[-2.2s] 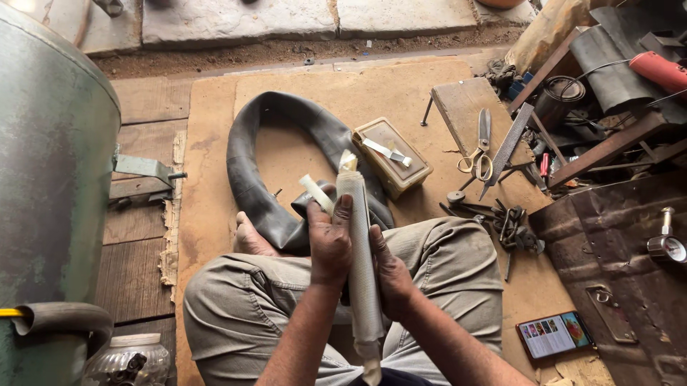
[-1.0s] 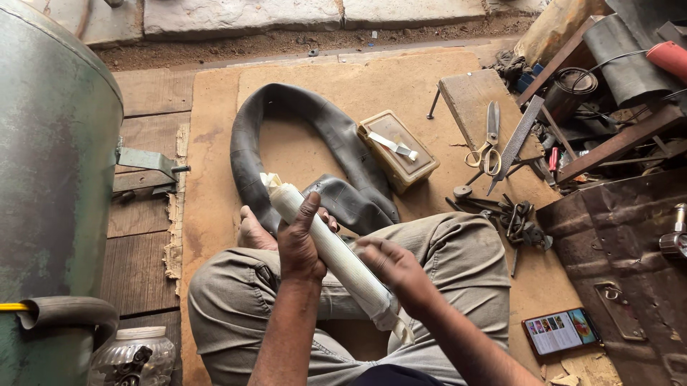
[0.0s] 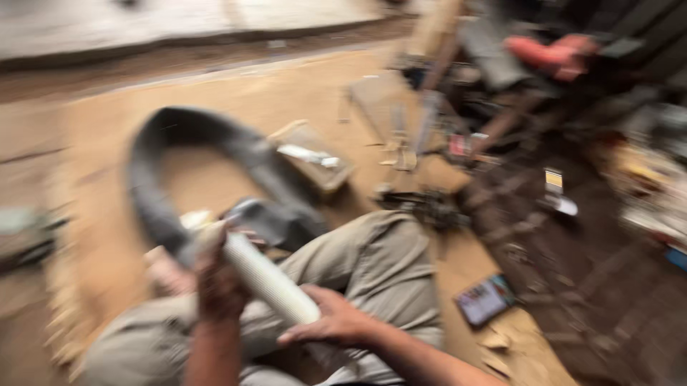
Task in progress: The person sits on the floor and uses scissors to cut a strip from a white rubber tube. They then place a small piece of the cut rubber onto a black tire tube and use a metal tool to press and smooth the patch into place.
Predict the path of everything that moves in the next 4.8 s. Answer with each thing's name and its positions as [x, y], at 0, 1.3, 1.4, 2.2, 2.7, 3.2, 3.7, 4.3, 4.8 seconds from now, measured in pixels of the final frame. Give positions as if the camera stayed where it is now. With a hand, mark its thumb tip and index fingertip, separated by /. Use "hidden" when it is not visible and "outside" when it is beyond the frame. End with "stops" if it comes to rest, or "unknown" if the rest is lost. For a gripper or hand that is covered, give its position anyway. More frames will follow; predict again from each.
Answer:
white roll of patch rubber: [275, 286] [519, 153] stops
long white rubber strip: hidden [193, 276] [213, 268] [269, 285] [305, 296] stops
short white backing strip: [308, 157] [308, 157] [308, 157] [308, 157] [308, 157] [308, 157] [317, 155] [293, 224] [275, 263]
small dark rubber patch: [321, 166] [321, 166] [321, 166] [321, 166] [321, 166] hidden hidden [293, 214] [277, 250]
left hand: [219, 233]/[226, 217] [199, 249]/[211, 250] [204, 251]/[225, 249] [225, 269]/[237, 257] [238, 260]/[226, 248] [203, 231]/[186, 226] [209, 224]/[193, 220] [230, 226]/[222, 216] [256, 260]/[250, 253]
right hand: [284, 344]/[281, 307] [436, 167]/[447, 150] [397, 191]/[406, 174] [276, 306]/[274, 308] [313, 295]/[312, 280] [331, 175]/[337, 164] [330, 174]/[336, 171] [304, 221]/[301, 218] [296, 251]/[289, 247]

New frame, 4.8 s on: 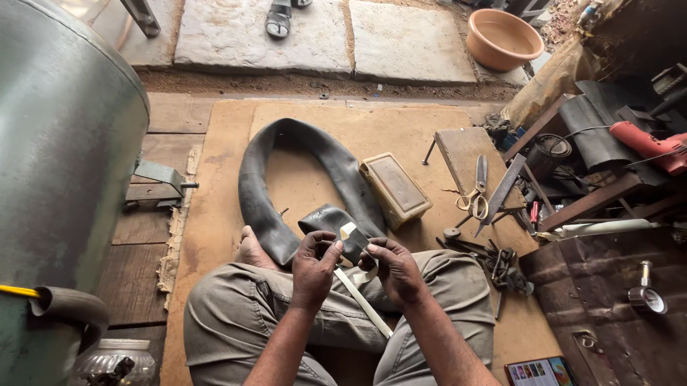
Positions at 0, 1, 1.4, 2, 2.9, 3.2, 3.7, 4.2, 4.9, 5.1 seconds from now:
short white backing strip: [357, 249] [330, 252] [332, 252] [334, 254] [335, 242] [339, 246] [316, 240] [240, 202] [228, 204] [228, 204]
small dark rubber patch: [356, 241] [329, 250] [329, 248] [333, 249] [342, 249] [345, 254] [344, 258] [381, 251] [365, 251] [363, 253]
large brass-handled scissors: [478, 191] [478, 191] [481, 187] [452, 185] [374, 221] [374, 221] [376, 226] [410, 225] [396, 228] [392, 232]
left hand: [340, 243]/[336, 237] [316, 244]/[317, 238] [314, 243]/[315, 236] [320, 239]/[321, 235] [333, 247]/[328, 232] [336, 250]/[330, 232] [305, 238]/[296, 222] [223, 188]/[216, 181] [355, 256]/[352, 236] [355, 256]/[354, 243]
right hand: [373, 246]/[368, 242] [447, 206]/[450, 201] [459, 203]/[480, 203] [437, 219]/[434, 213] [349, 245]/[358, 245] [350, 248]/[357, 244] [355, 258]/[361, 252] [390, 250]/[394, 246] [380, 253]/[381, 251] [377, 254]/[378, 253]

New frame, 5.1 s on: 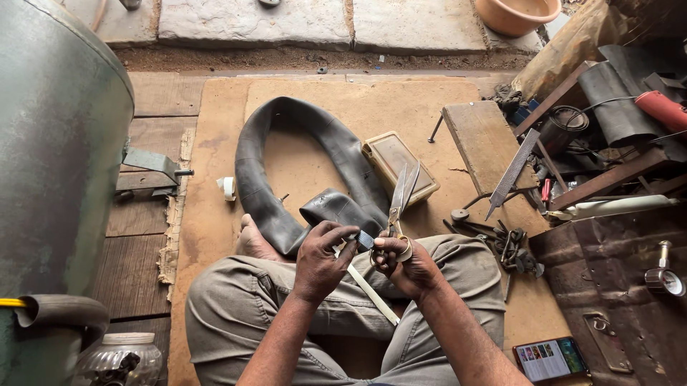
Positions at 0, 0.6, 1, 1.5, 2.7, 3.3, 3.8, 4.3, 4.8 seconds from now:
small dark rubber patch: [365, 240] [334, 229] [338, 232] [346, 234] stops
large brass-handled scissors: [395, 217] [376, 264] [362, 274] stops
left hand: [357, 243]/[355, 230] [325, 234]/[331, 237] [330, 236]/[334, 236] [340, 239]/[344, 239] [346, 243]/[346, 249] stops
right hand: [379, 240]/[381, 239] [374, 283]/[377, 295] [362, 298]/[369, 309] [358, 288]/[362, 301] [355, 293]/[357, 302] [353, 294]/[356, 301] [354, 294]/[356, 302] stops

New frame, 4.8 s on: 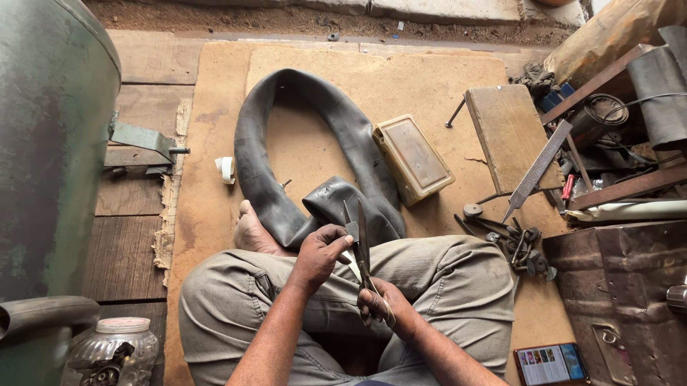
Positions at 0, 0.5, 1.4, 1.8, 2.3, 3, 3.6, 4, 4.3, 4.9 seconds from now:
small dark rubber patch: [352, 231] [345, 227] [341, 227] [339, 232] [341, 234] [342, 236] [345, 240] [347, 248] stops
left hand: [350, 237]/[351, 241] [342, 237]/[342, 237] [338, 233]/[343, 227] [335, 239]/[339, 232] [334, 239]/[341, 232] [335, 231]/[337, 237] [339, 242]/[338, 248] [345, 248]/[343, 252] stops
right hand: [363, 291]/[362, 299] [367, 287]/[366, 299] [363, 303]/[365, 302] [364, 314]/[364, 308] [367, 310]/[367, 313] [363, 312]/[372, 315] [367, 316]/[367, 317] stops

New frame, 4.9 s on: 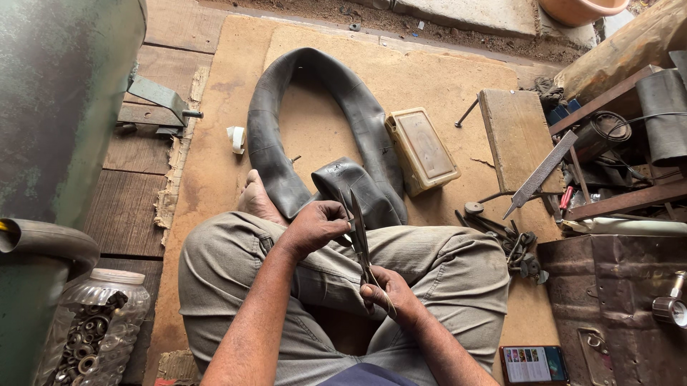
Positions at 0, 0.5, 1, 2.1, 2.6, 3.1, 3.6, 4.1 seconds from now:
large brass-handled scissors: [363, 253] [362, 253] [361, 253] [362, 253] [362, 252] [363, 252] [369, 248] [393, 242]
left hand: [350, 226]/[348, 228] [348, 225]/[350, 226] [347, 224]/[349, 226] [350, 225]/[348, 229] [353, 231]/[355, 232] [353, 229]/[361, 224] [346, 216]/[348, 219] [340, 209]/[339, 210]
right hand: [361, 288]/[362, 290] [363, 287]/[365, 291] [359, 285]/[365, 291] [362, 289]/[361, 290] [361, 286]/[361, 287] [362, 283]/[367, 291] [393, 278]/[373, 293] [431, 259]/[394, 285]

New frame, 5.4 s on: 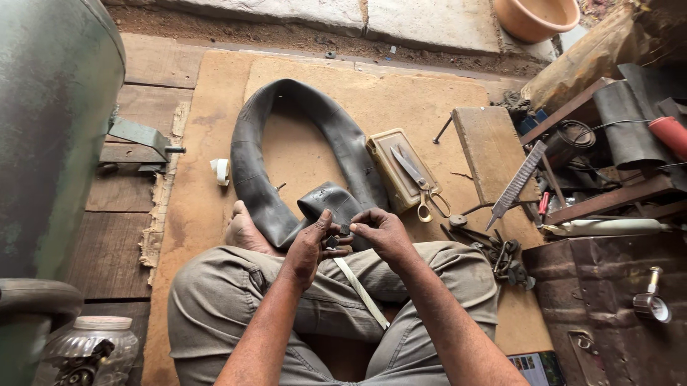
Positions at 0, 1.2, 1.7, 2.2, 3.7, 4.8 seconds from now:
left hand: [325, 211]/[342, 228] [309, 206]/[332, 214] [307, 206]/[329, 213] [333, 218]/[336, 218] [339, 221]/[340, 238] [343, 228]/[339, 241]
right hand: [352, 226]/[352, 223] [374, 213]/[374, 206] [336, 250]/[344, 229] [344, 244]/[350, 230] [358, 231]/[359, 234] [361, 232]/[359, 237]

